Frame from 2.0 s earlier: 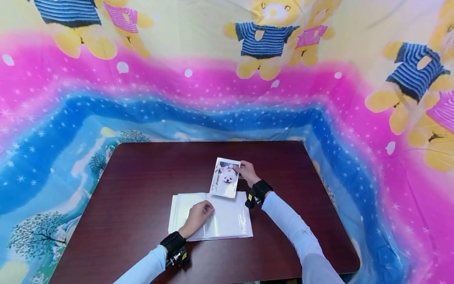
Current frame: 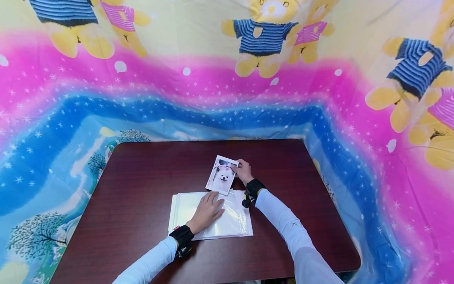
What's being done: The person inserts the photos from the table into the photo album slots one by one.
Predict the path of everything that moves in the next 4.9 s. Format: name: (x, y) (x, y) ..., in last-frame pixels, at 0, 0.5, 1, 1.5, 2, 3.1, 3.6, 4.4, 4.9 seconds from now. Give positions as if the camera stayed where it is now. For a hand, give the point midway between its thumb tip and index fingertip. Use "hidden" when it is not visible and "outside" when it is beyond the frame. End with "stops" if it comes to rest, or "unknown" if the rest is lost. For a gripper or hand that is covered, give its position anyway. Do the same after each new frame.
photo of a white dog: (222, 175) (225, 171) (223, 176) (224, 178) (222, 181) (223, 196) (222, 204) (223, 209) (223, 212)
left hand: (223, 205) (224, 205) (224, 204) (224, 206) (225, 221) (226, 229) (225, 229) (218, 222) (185, 211)
right hand: (232, 165) (235, 162) (233, 165) (229, 163) (226, 166) (225, 181) (224, 189) (227, 194) (235, 199)

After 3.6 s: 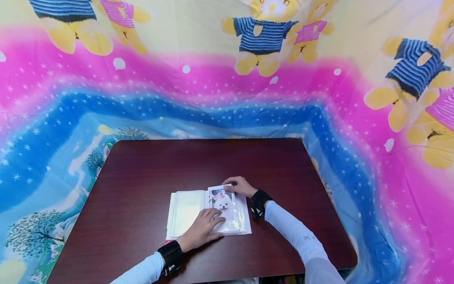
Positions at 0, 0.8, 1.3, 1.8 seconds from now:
left hand: (224, 228) (217, 221) (184, 209) unknown
right hand: (223, 187) (226, 192) (234, 197) unknown

